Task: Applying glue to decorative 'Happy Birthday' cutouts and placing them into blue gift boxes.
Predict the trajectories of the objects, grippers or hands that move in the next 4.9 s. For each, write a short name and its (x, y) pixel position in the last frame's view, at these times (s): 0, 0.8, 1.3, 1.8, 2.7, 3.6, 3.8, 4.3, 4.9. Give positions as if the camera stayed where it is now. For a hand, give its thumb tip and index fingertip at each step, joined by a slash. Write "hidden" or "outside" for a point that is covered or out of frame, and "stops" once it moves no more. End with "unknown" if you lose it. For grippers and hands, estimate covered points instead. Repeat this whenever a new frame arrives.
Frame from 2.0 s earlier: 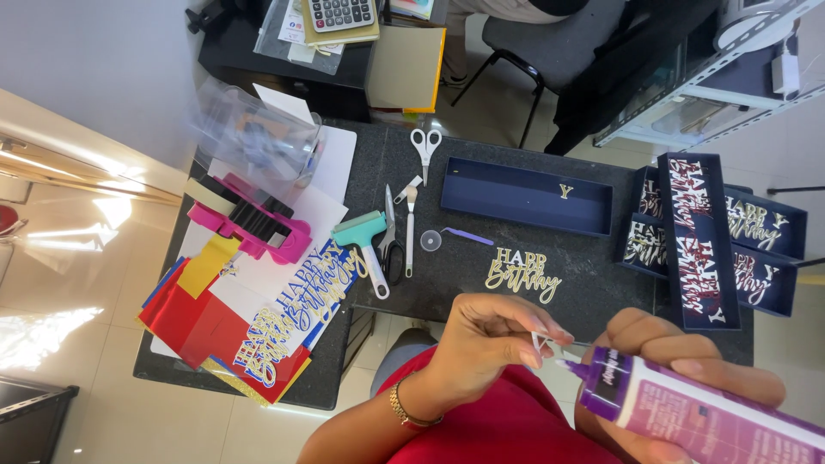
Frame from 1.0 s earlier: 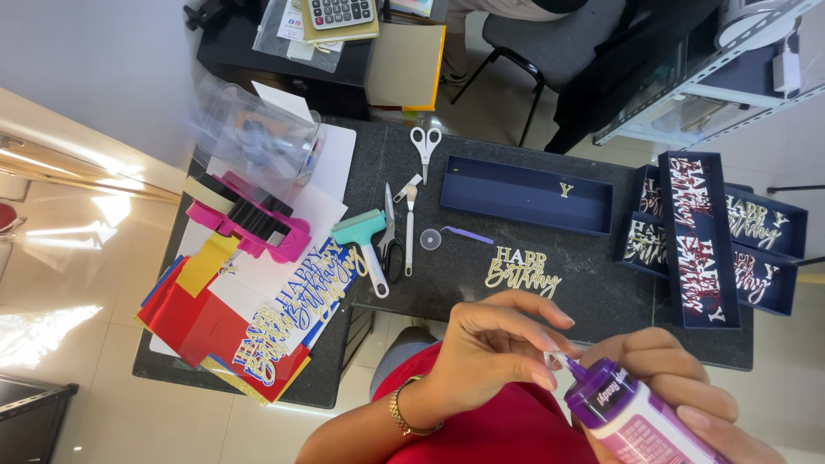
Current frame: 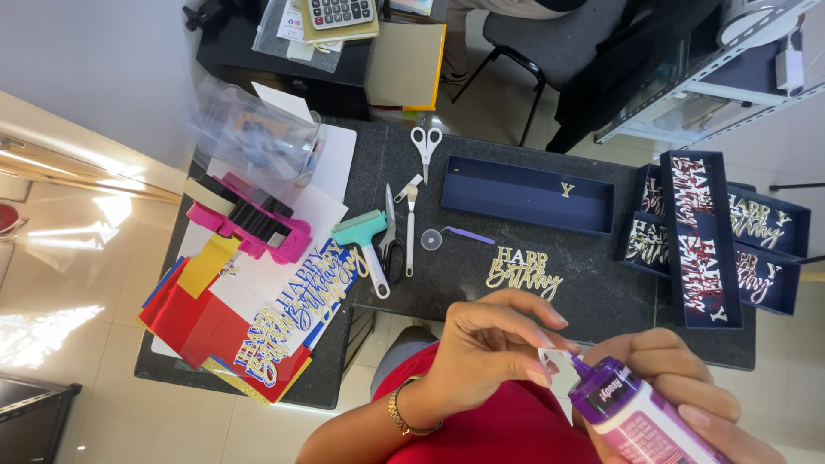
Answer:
purple and pink glue bottle: (642, 423) (682, 429) (548, 218) (452, 219) (449, 226) (469, 236) (468, 247) (547, 249) (573, 364)
small letter A cutout: (548, 358) (524, 343) (399, 329) (342, 341) (372, 346) (424, 249) (434, 256) (440, 265) (470, 328)
left hand: (547, 374)/(547, 348) (525, 351)/(525, 332) (397, 334)/(401, 319) (334, 347)/(340, 332) (365, 352)/(375, 335) (429, 250)/(424, 245) (431, 252)/(429, 250) (447, 270)/(440, 260) (477, 351)/(471, 324)
right hand: (607, 415)/(658, 390) (663, 445)/(694, 401) (511, 225)/(533, 214) (433, 226)/(446, 223) (433, 233)/(444, 229) (445, 240)/(462, 234) (441, 249)/(455, 245) (528, 251)/(536, 240) (561, 391)/(585, 314)

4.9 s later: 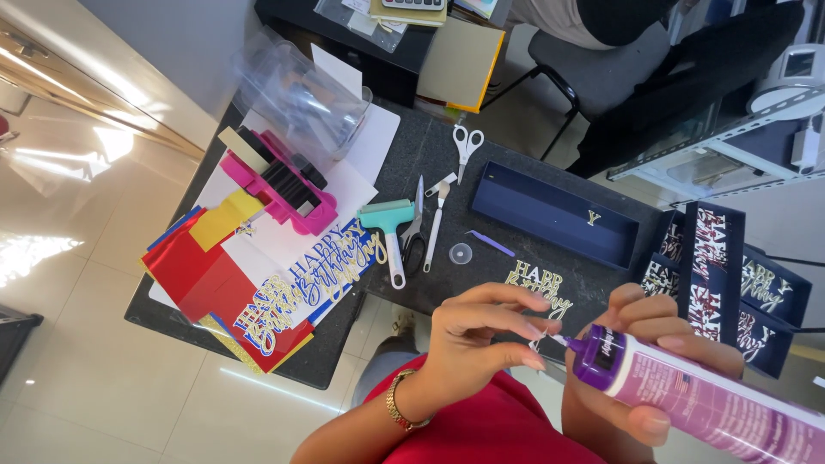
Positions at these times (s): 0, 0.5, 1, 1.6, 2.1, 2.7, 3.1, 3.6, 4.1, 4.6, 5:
purple and pink glue bottle: (703, 400) (700, 409) (584, 251) (487, 241) (476, 248) stops
small letter A cutout: (538, 340) (543, 346) (462, 317) (404, 319) (410, 341) (501, 359) (542, 391) (545, 390) (649, 328) (542, 286) (539, 272)
left hand: (542, 365)/(539, 336) (543, 371)/(542, 343) (471, 331)/(466, 311) (403, 325)/(403, 310) (403, 347)/(414, 333) (507, 375)/(501, 359) (540, 406)/(543, 386) (542, 400)/(545, 384) (481, 303)/(470, 290) (523, 328)/(518, 311) (523, 276)/(535, 268)
right hand: (649, 421)/(669, 348) (643, 423)/(666, 355) (549, 247)/(570, 242) (466, 244)/(478, 240) (451, 257)/(477, 244) (526, 363)/(506, 350) (549, 404)/(525, 411) (549, 396)/(529, 402) (638, 340)/(638, 327) (548, 291)/(549, 290) (545, 284)/(546, 283)

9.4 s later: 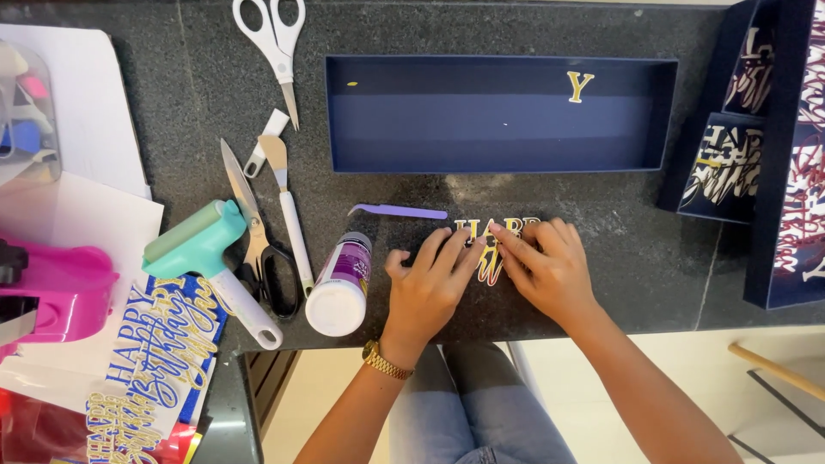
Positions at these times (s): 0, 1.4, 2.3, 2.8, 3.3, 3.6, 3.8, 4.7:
small letter A cutout: (491, 229) (493, 234) (493, 234) (493, 234) (493, 234) (494, 235) (494, 234) (443, 95)
gold Happy Birthday cutout: (491, 251) (491, 251) (491, 251) (491, 251) (516, 260) (513, 260) (511, 258) (464, 132)
left hand: (468, 246)/(482, 242) (465, 247)/(484, 240) (490, 280)/(476, 235) (492, 280)/(467, 233) (484, 280)/(467, 232) (480, 278)/(466, 231) (469, 278)/(454, 234) (456, 280)/(453, 259)
right hand: (503, 246)/(496, 230) (564, 244)/(551, 229) (569, 335)/(564, 301) (567, 318)/(554, 278) (575, 314)/(573, 288) (558, 288)/(560, 267) (541, 270)/(548, 258) (492, 133)/(515, 121)

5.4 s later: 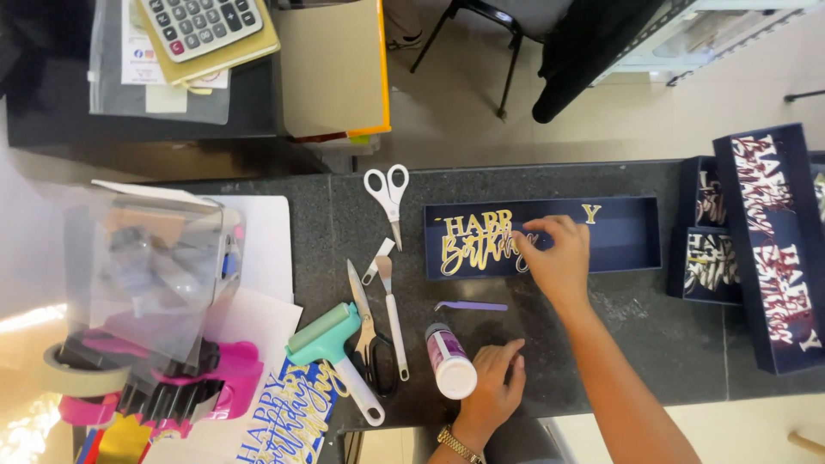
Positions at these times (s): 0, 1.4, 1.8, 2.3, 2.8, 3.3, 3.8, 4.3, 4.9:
small letter A cutout: (472, 226) (494, 197) stops
gold Happy Birthday cutout: (487, 242) (492, 209) stops
blue box with red and white cutouts: (776, 247) (776, 247) (767, 236) (794, 251) (697, 300) (638, 342) (574, 320) (570, 307) (719, 341)
purple tweezers: (473, 305) (473, 305) (473, 305) (473, 305) (473, 305) (470, 317) (482, 349) (468, 358) (482, 363)
left hand: (520, 358)/(524, 342) (525, 361)/(528, 347) (579, 329)/(575, 285) (537, 274)/(557, 179) (548, 246)/(550, 158) (532, 356)/(521, 319) (517, 412)/(519, 379) (487, 412)/(488, 402) (488, 400)/(497, 392)
right hand: (519, 234)/(526, 234) (604, 268)/(637, 239) (753, 275)/outside (794, 291)/outside (720, 369)/(769, 311) (643, 399)/(669, 341) (583, 382)/(594, 321) (596, 359)/(586, 298) (733, 395)/(748, 339)

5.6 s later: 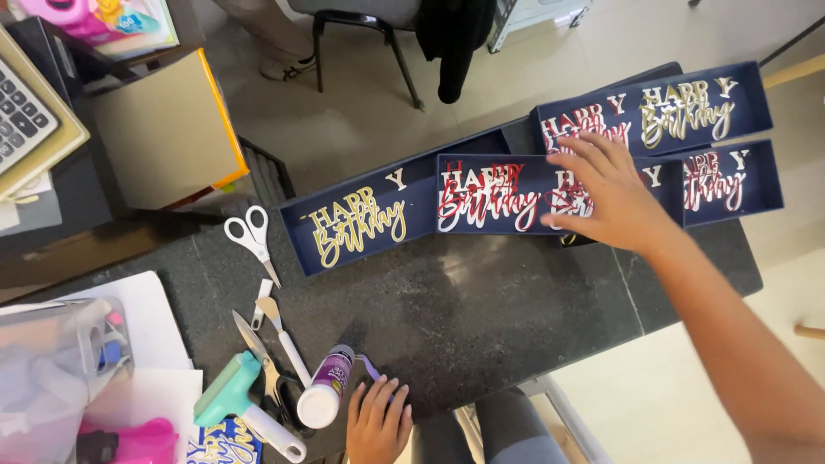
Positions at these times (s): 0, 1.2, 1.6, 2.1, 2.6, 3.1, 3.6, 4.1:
red Happy Birthday cutout: (490, 193) (521, 165) (532, 240) (510, 297) (485, 308) (485, 304) (455, 308) (455, 308)
small white letter Y cutout: hidden hidden (533, 221) (507, 288) (482, 301) (483, 301) (481, 303) hidden
left hand: (408, 406)/(406, 389) (474, 248)/(450, 212) (452, 263)/(453, 234) (486, 303)/(486, 261) (467, 304)/(466, 271) (470, 321)/(461, 297) (518, 364)/(501, 326) (507, 366)/(499, 335)
right hand: (547, 226)/(550, 162) (545, 197)/(549, 195) (577, 234)/(580, 235) (583, 288)/(591, 258) (536, 300)/(540, 281) (531, 303)/(535, 287) (489, 306)/(496, 300) (479, 296)/(480, 293)

